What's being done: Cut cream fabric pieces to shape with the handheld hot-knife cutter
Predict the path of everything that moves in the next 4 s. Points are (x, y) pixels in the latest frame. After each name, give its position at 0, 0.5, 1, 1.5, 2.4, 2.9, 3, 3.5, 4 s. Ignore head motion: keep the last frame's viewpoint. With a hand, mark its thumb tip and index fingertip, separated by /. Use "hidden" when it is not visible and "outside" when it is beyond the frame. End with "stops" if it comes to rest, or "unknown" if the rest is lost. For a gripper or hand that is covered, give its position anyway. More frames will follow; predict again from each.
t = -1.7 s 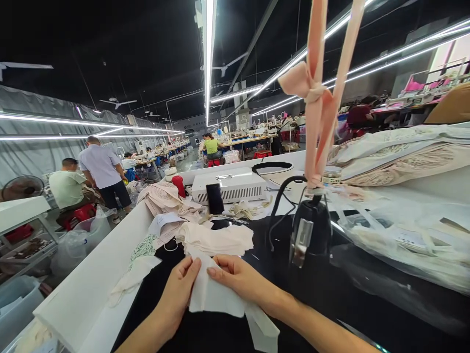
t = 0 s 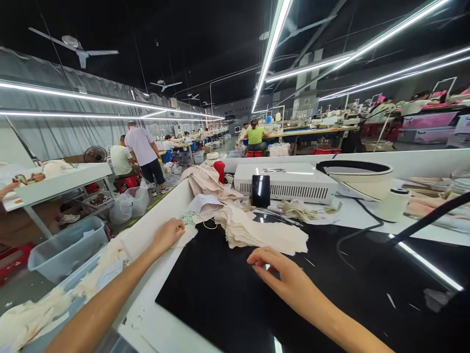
cream fabric piece: (184, 236) (230, 273) (248, 298) (262, 323) (266, 292) (269, 331) (264, 332) (273, 352) (265, 352)
black handheld hot-knife cutter: hidden hidden hidden hidden hidden hidden hidden outside (405, 254)
left hand: (188, 231)/(185, 227) (222, 264)/(226, 265) (249, 268)/(238, 285) (263, 276)/(248, 289) (206, 286)/(214, 298) (278, 339)/(284, 346) (286, 342)/(292, 345) outside outside
right hand: (253, 265)/(249, 268) (227, 270)/(226, 277) (255, 295)/(250, 298) (273, 344)/(267, 339) (296, 305)/(292, 307) outside outside outside (363, 266)/(378, 255)

